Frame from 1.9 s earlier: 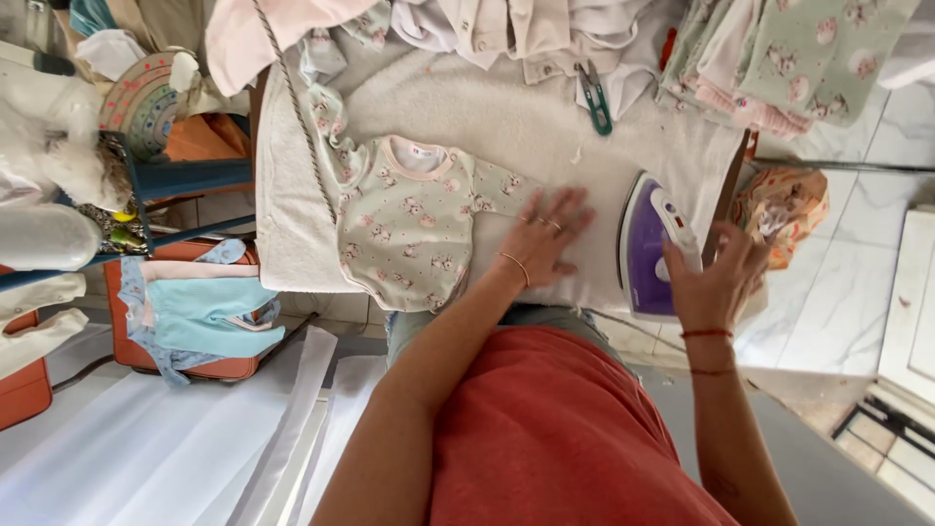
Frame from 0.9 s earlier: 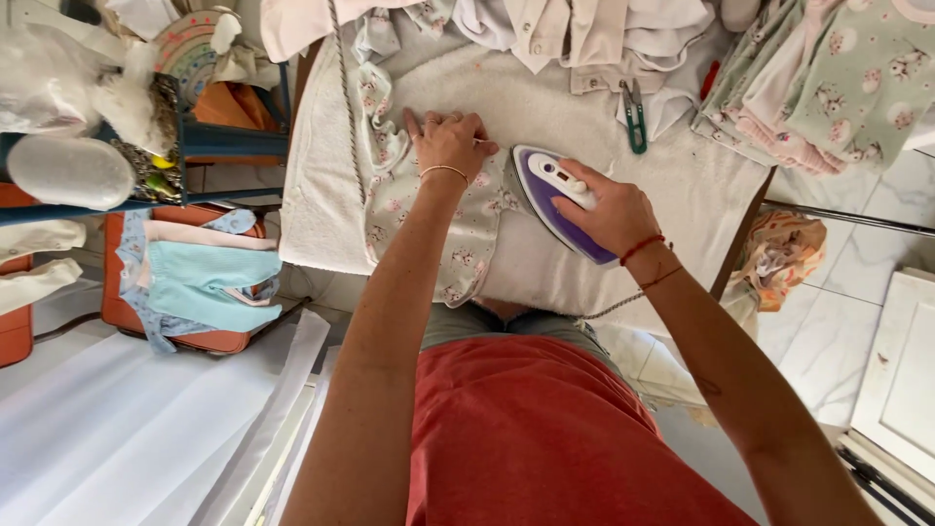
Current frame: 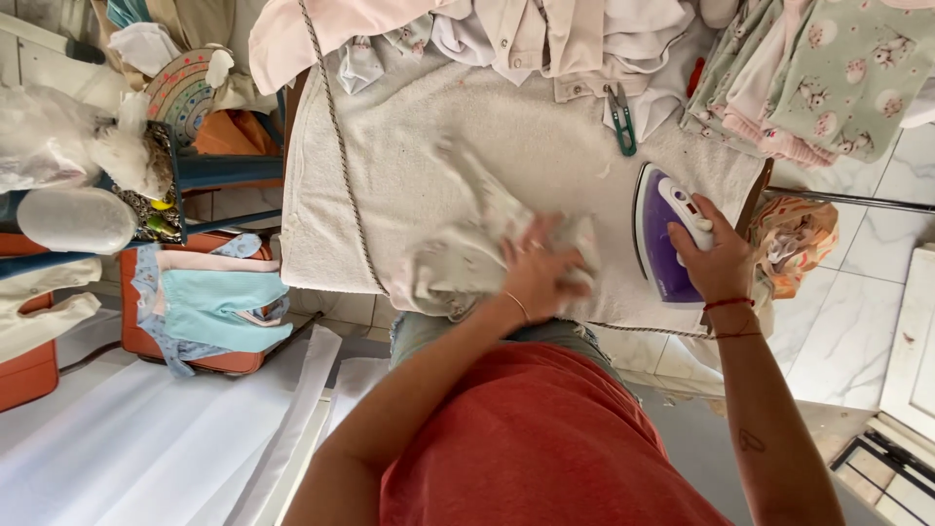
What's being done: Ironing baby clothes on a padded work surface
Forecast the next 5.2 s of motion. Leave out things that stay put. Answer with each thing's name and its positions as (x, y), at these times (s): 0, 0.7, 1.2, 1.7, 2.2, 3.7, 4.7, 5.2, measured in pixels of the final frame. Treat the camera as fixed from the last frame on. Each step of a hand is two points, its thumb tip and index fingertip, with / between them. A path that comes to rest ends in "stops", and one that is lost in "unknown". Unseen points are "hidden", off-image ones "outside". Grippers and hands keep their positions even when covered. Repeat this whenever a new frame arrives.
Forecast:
pale green printed baby bodysuit: (489, 260) (514, 288) (505, 283) (508, 284) (534, 283) (487, 277) stops
purple and white iron: (673, 237) (674, 227) (674, 227) (674, 227) (676, 226) (527, 189) (531, 204) (514, 133)
left hand: (594, 294)/(589, 267) (505, 183)/(492, 174) (506, 194)/(503, 179) (503, 173)/(507, 151) (539, 228)/(536, 151) (411, 165)/(405, 126) (411, 166)/(405, 128) (414, 171)/(410, 133)
right hand: (671, 225)/(698, 196) (540, 253)/(535, 242) (527, 258)/(525, 247) (533, 254)/(508, 235) (672, 227)/(720, 195) (512, 182)/(528, 144) (515, 201)/(526, 160) (499, 130)/(503, 86)

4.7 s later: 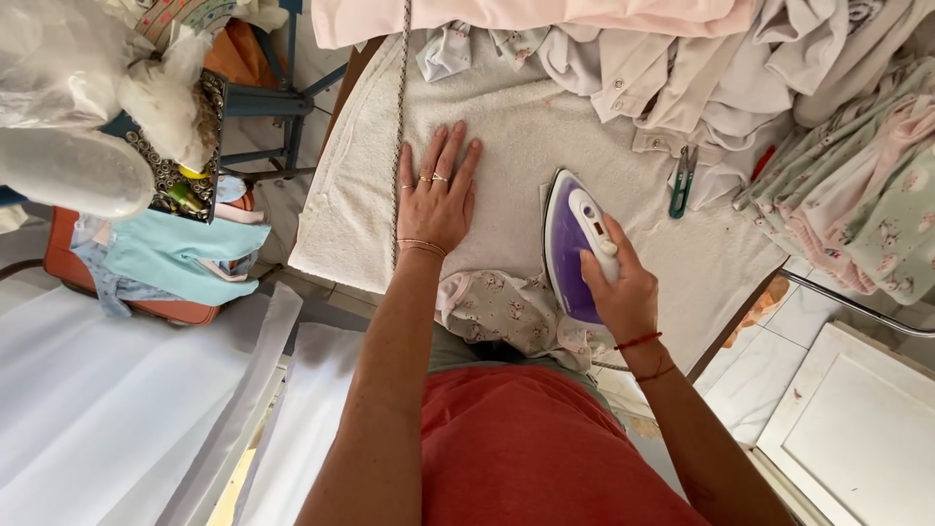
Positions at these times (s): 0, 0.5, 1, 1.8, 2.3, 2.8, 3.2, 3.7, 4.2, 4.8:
pale green printed baby bodysuit: (511, 313) (511, 313) (537, 325) (606, 345) (558, 468) (518, 263) (528, 235) stops
purple and white iron: (581, 248) (585, 172) (674, 301) (696, 319) stops
left hand: (472, 180)/(481, 140) (473, 186)/(484, 147) (540, 264)/(520, 252) (514, 214)/(462, 222) (370, 470)/(382, 434) (424, 168)/(385, 132) (458, 281)/(469, 272) (476, 287)/(469, 294) (479, 285)/(474, 290) (493, 304)/(484, 308)
right hand: (582, 254)/(605, 214) (588, 177)/(607, 133) (683, 312)/(707, 279) (700, 322)/(713, 339) (763, 437)/(762, 418) (690, 231)/(705, 204) (539, 311)/(557, 295) (537, 294)/(538, 287) (548, 289)/(549, 289) (530, 321)/(531, 317)

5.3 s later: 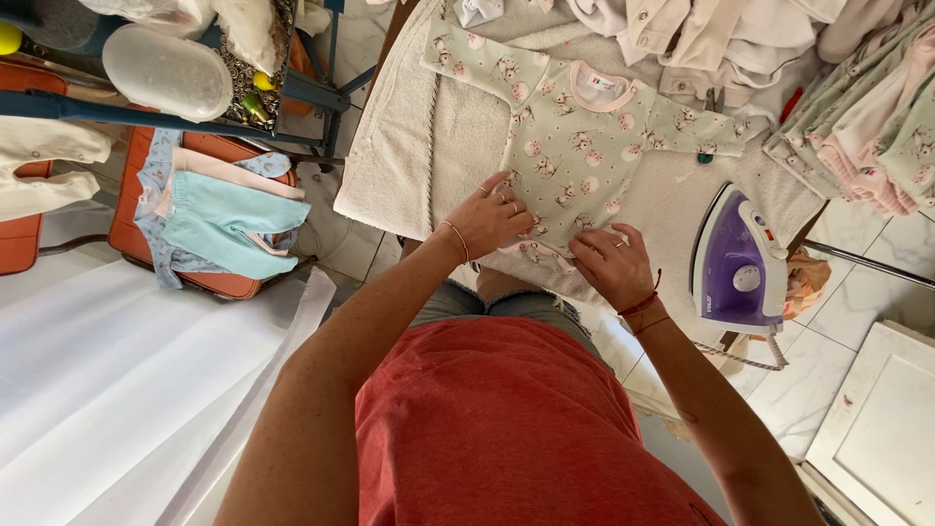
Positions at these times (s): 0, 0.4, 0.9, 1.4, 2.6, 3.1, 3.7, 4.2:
pale green printed baby bodysuit: (573, 158) (573, 157) (572, 159) (563, 167) (561, 156) (563, 160) (573, 178) (574, 221)
purple and white iron: (739, 262) (739, 262) (739, 262) (728, 257) (569, 215) (566, 213) (702, 258) (710, 246)
left hand: (533, 229)/(524, 221) (527, 234)/(516, 229) (515, 240)/(513, 242) (478, 227)/(468, 228) (479, 221)/(472, 230) (470, 215)/(467, 222) (545, 118)/(517, 115) (565, 269)/(572, 226)
right hand: (573, 251)/(571, 244) (576, 248)/(564, 238) (573, 265)/(570, 258) (746, 243)/(768, 242) (553, 236)/(534, 209) (559, 235)/(550, 201) (721, 244)/(746, 232) (664, 169)/(614, 147)

